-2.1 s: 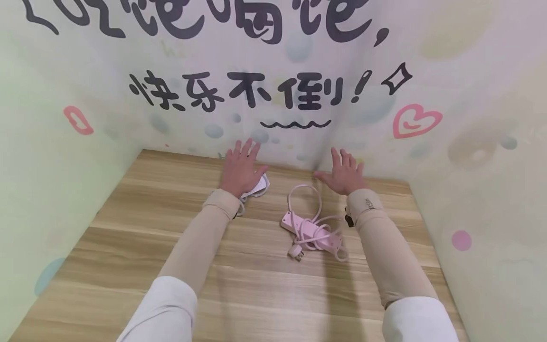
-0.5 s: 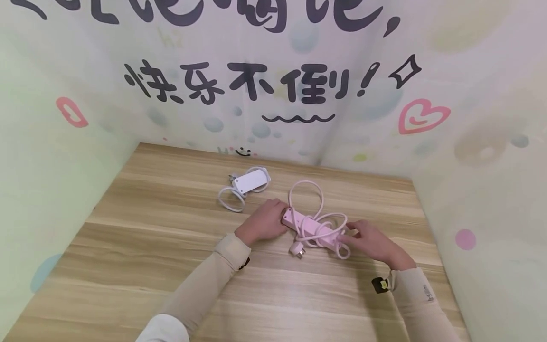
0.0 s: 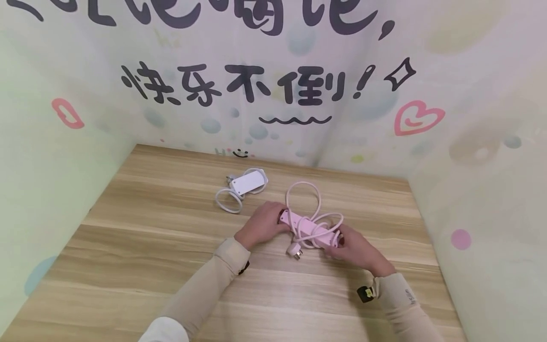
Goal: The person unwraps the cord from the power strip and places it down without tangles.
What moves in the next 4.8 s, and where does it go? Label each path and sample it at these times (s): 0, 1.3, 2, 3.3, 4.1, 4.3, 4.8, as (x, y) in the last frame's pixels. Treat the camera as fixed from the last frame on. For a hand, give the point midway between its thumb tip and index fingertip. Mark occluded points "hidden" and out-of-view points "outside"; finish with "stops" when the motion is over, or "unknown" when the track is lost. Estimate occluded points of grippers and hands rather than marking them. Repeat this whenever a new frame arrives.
pink power strip with cord: (309, 229) (303, 184) (301, 181) (302, 191) (299, 196) (300, 198) (299, 201)
left hand: (289, 219) (280, 181) (277, 176) (276, 182) (275, 188) (274, 190) (276, 193)
right hand: (325, 241) (328, 186) (322, 187) (313, 165) (302, 166) (304, 159) (304, 151)

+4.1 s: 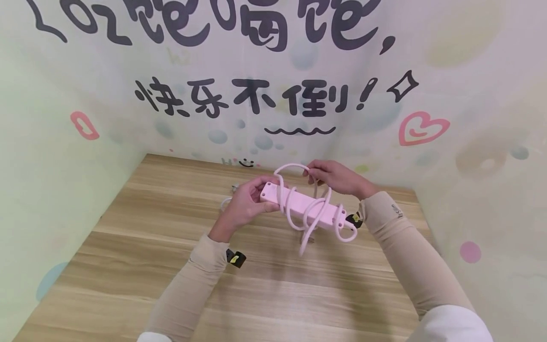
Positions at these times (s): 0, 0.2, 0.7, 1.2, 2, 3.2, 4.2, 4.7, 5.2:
pink power strip with cord: (303, 204) (303, 206) (303, 210) (298, 203) (288, 191) (264, 175) (272, 181) (280, 187) (285, 190)
left hand: (279, 196) (279, 198) (280, 202) (274, 196) (265, 187) (244, 177) (252, 181) (260, 185) (264, 187)
right hand: (306, 174) (308, 168) (308, 160) (309, 157) (313, 166) (329, 200) (353, 211) (353, 207) (345, 186)

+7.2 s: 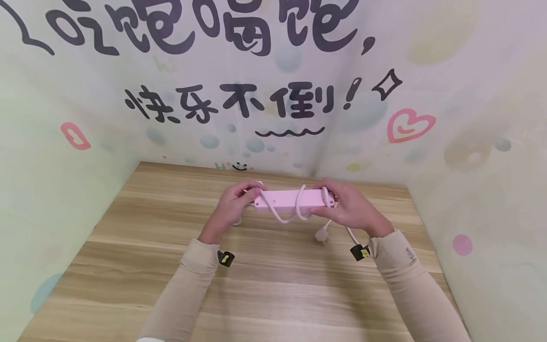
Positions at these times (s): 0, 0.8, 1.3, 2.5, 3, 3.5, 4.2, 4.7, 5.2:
pink power strip with cord: (294, 199) (309, 186) (314, 180) (312, 195) (310, 202) (317, 201) (325, 178) (324, 174) (317, 177)
left hand: (261, 190) (263, 194) (263, 204) (257, 201) (252, 196) (252, 199) (252, 207) (254, 212) (256, 211)
right hand: (311, 203) (325, 191) (330, 187) (328, 200) (326, 206) (331, 204) (337, 187) stops

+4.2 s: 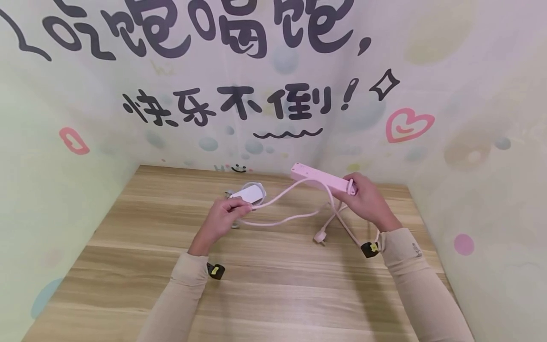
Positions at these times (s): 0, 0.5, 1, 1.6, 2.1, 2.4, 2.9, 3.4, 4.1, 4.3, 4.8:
pink power strip with cord: (323, 180) (322, 175) (315, 178) (311, 187) (302, 192) (298, 196) (291, 196) (282, 193) (263, 181) (259, 182) (262, 197)
left hand: (251, 209) (253, 214) (255, 213) (250, 208) (259, 184) (272, 193) (266, 192) (255, 189) (239, 180) (235, 180) (239, 198)
right hand: (336, 188) (335, 184) (334, 185) (329, 193) (319, 197) (316, 201) (323, 192) (328, 187) (329, 208) (330, 212) (340, 215)

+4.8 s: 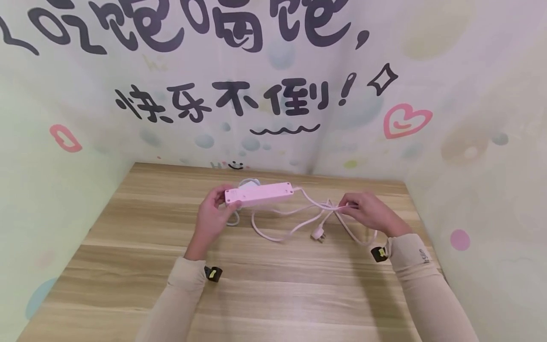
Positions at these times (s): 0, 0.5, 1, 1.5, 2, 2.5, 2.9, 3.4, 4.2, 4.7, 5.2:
pink power strip with cord: (259, 195) (271, 210) (274, 218) (277, 220) (268, 213) stops
white power strip with cord: (246, 186) (246, 186) (246, 186) (246, 186) (246, 186) (246, 186) (246, 186) (246, 186) (236, 189) (233, 189) (227, 182)
left hand: (236, 196) (250, 216) (259, 228) (261, 230) (247, 209) (225, 184) (229, 186) (219, 191) (233, 197) (231, 197) (225, 190)
right hand: (338, 212) (344, 219) (342, 216) (337, 206) (326, 195) (283, 182) (272, 183) (262, 179) (257, 185) (254, 190) (247, 182)

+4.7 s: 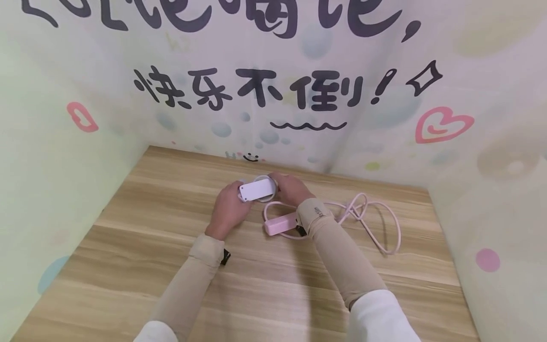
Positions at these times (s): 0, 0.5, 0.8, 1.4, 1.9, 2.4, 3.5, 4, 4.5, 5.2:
white power strip with cord: (256, 189) (253, 182) (255, 179) (271, 176) (281, 180) (285, 184) (288, 186) (288, 184) (280, 174) (281, 178)
left hand: (246, 192) (241, 184) (243, 182) (260, 179) (268, 183) (272, 187) (271, 191) (271, 189) (265, 182) (267, 185)
right hand: (269, 186) (263, 178) (269, 175) (285, 169) (297, 175) (301, 180) (320, 182) (317, 206) (322, 212) (321, 223)

